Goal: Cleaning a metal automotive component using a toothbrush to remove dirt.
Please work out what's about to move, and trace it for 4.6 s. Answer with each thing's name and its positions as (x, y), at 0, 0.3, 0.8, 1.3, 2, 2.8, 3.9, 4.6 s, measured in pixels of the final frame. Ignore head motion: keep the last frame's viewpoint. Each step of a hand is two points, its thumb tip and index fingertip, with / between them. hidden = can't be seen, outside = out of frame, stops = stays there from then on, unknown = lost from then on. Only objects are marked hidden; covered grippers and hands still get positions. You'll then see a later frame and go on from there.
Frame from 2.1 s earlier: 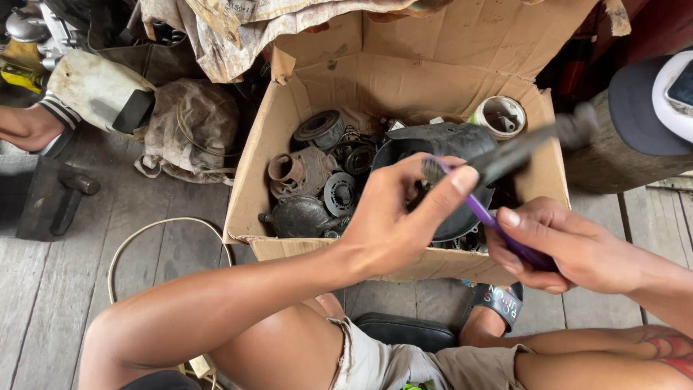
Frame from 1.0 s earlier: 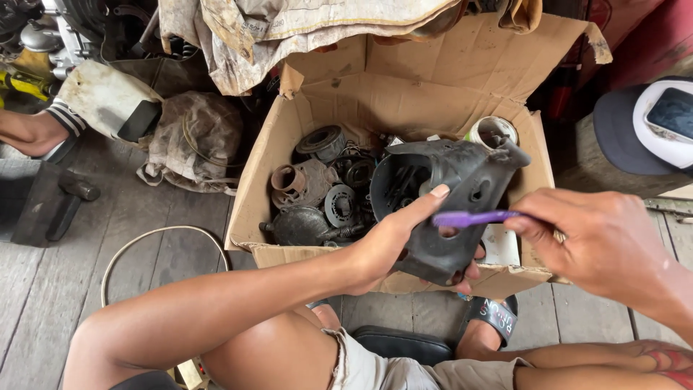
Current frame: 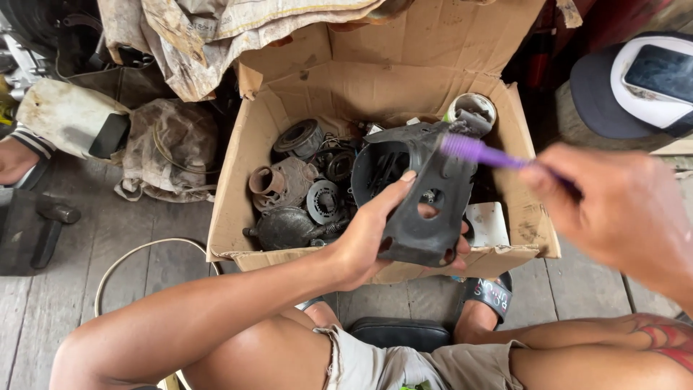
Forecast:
triangular gray metal bracket: (433, 198) (437, 200) (436, 197) (428, 191) (425, 194) (427, 203) (417, 179) (410, 168)
purple toothbrush: (515, 164) (485, 197) (494, 176) (567, 109) (526, 161) (519, 193) (510, 203) (499, 203)
left hand: (410, 168)/(464, 234) (409, 168)/(474, 231) (408, 168)/(476, 234) (401, 162)/(470, 229) (397, 165)/(468, 234) (411, 174)/(453, 238) (396, 154)/(450, 210) (388, 143)/(447, 194)
right hand: (521, 184)/(532, 192) (496, 206)/(502, 212) (507, 190)/(521, 199) (569, 133)/(581, 139) (535, 161)/(546, 179) (533, 192)/(552, 209) (527, 205)/(558, 223) (517, 206)/(554, 222)

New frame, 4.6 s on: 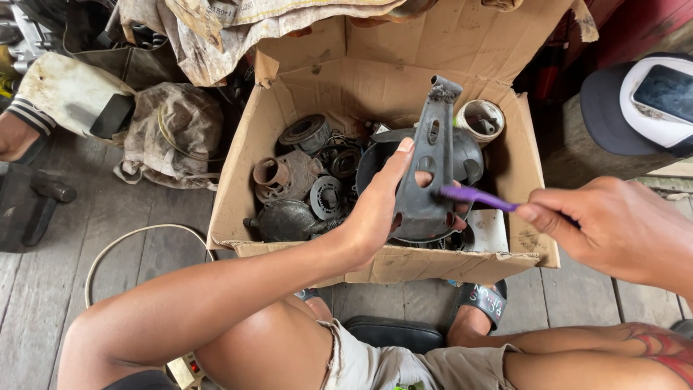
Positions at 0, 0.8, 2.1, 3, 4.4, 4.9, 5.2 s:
triangular gray metal bracket: (427, 165) (419, 156) (407, 148) (422, 170) (379, 151) (387, 151) (394, 160)
purple toothbrush: (509, 207) (511, 227) (498, 211) (506, 207) hidden hidden hidden
left hand: (407, 138)/(462, 193) (396, 132)/(456, 181) (380, 124)/(445, 162) (405, 145)/(449, 164) (342, 127)/(429, 163) (350, 128)/(437, 163) (357, 133)/(445, 173)
right hand: (527, 211)/(562, 229) (530, 226)/(537, 236) (517, 220)/(530, 229) (526, 217)/(549, 232) unknown

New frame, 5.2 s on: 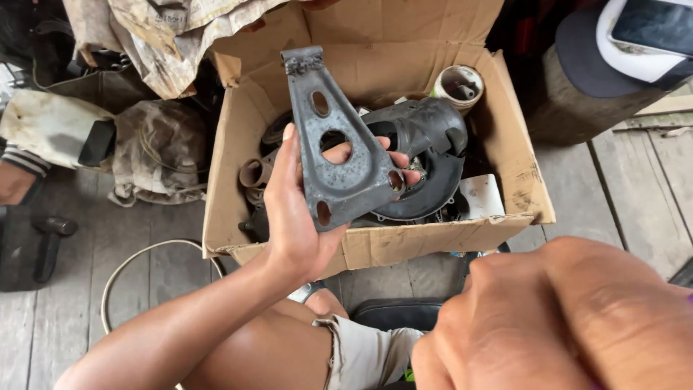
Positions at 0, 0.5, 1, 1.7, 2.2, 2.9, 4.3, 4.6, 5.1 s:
triangular gray metal bracket: (335, 144) (354, 162) (409, 183) (436, 221) (433, 226) (440, 206) (435, 207) stops
purple toothbrush: hidden (394, 128) (474, 203) (484, 211) (498, 227) (506, 222) (545, 189) (540, 194) (542, 186)
left hand: (290, 123)/(390, 148) (310, 142)/(367, 171) (372, 151)/(461, 212) (413, 188)/(480, 244) (405, 192)/(479, 250) (422, 175)/(476, 221) (416, 174)/(476, 235) stops

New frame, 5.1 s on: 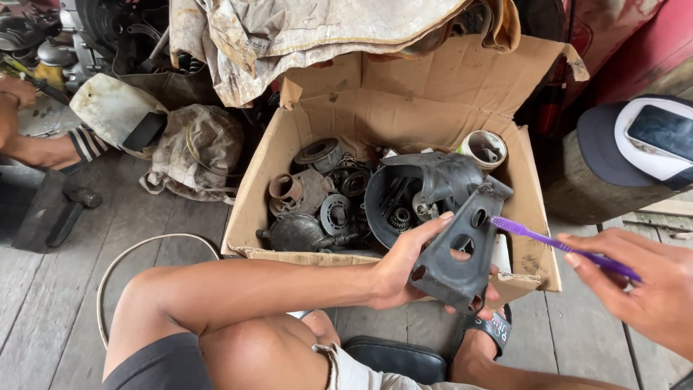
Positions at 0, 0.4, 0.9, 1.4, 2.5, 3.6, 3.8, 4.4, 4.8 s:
purple toothbrush: (563, 247) (547, 273) (550, 270) (545, 259) (526, 240) (533, 213) (556, 193) (528, 222) (564, 191)
left hand: (453, 211)/(496, 278) (452, 214)/(497, 278) (453, 214)/(498, 284) (454, 216)/(498, 285) (433, 199)/(500, 272) (447, 210)/(496, 290) (443, 204)/(494, 285) stops
right hand: (570, 259)/(560, 238) (556, 292)/(540, 266) (561, 283)/(546, 264) (556, 276)/(539, 250) (542, 259)/(540, 264) (550, 221)/(553, 226) (574, 202)/(577, 207) (553, 233)/(543, 243) (586, 199)/(585, 219)

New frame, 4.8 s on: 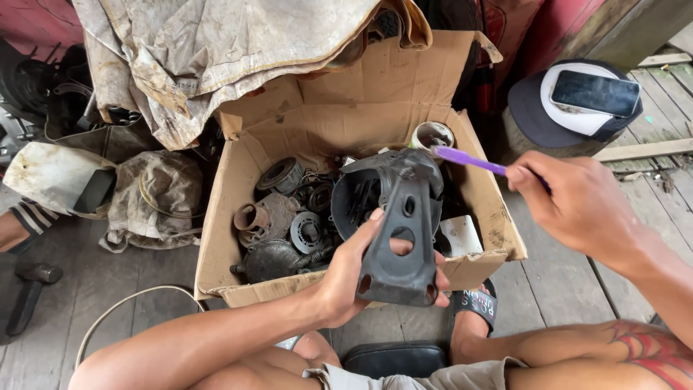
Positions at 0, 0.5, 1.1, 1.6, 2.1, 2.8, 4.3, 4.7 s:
purple toothbrush: (496, 168) (494, 165) (497, 206) (474, 200) (518, 183) (477, 204) (474, 213) (474, 216)
right hand: (514, 172)/(520, 190) (508, 179)/(508, 189) (510, 210)/(511, 219) (489, 205)/(503, 211) (545, 188)/(539, 204) (495, 209)/(487, 217) (493, 217)/(510, 240) (495, 217)/(502, 238)

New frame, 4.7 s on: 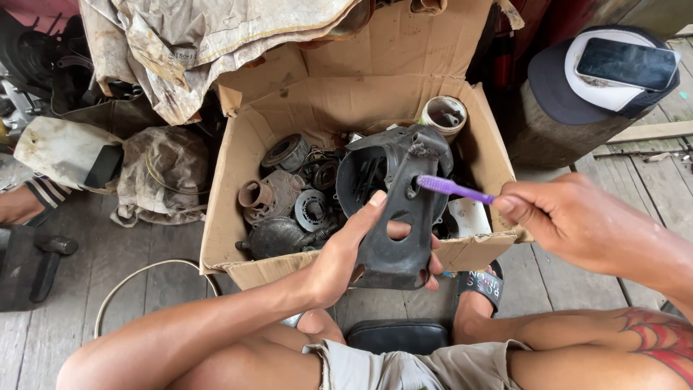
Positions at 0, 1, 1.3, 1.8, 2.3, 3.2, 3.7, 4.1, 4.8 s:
triangular gray metal bracket: (401, 219) (406, 218) (403, 216) (405, 220) (396, 213) (404, 217) (411, 225) (406, 222) (418, 249)
purple toothbrush: (483, 198) (470, 198) (462, 206) (486, 178) (496, 175) (561, 122) (501, 189) (483, 169) (556, 107)
left hand: (380, 191)/(436, 250) (390, 199)/(436, 252) (383, 194)/(435, 245) (382, 192)/(442, 252) (372, 187)/(433, 246) (382, 192)/(439, 248) (383, 198)/(453, 257) (388, 192)/(444, 260) (396, 223)/(457, 286)
right hand: (505, 199)/(512, 221) (483, 204)/(501, 231) (473, 212)/(494, 232) (502, 189)/(525, 200) (514, 184)/(542, 199) (577, 126)/(594, 132) (513, 186)/(534, 223) (494, 173)/(504, 191) (567, 111)/(562, 150)

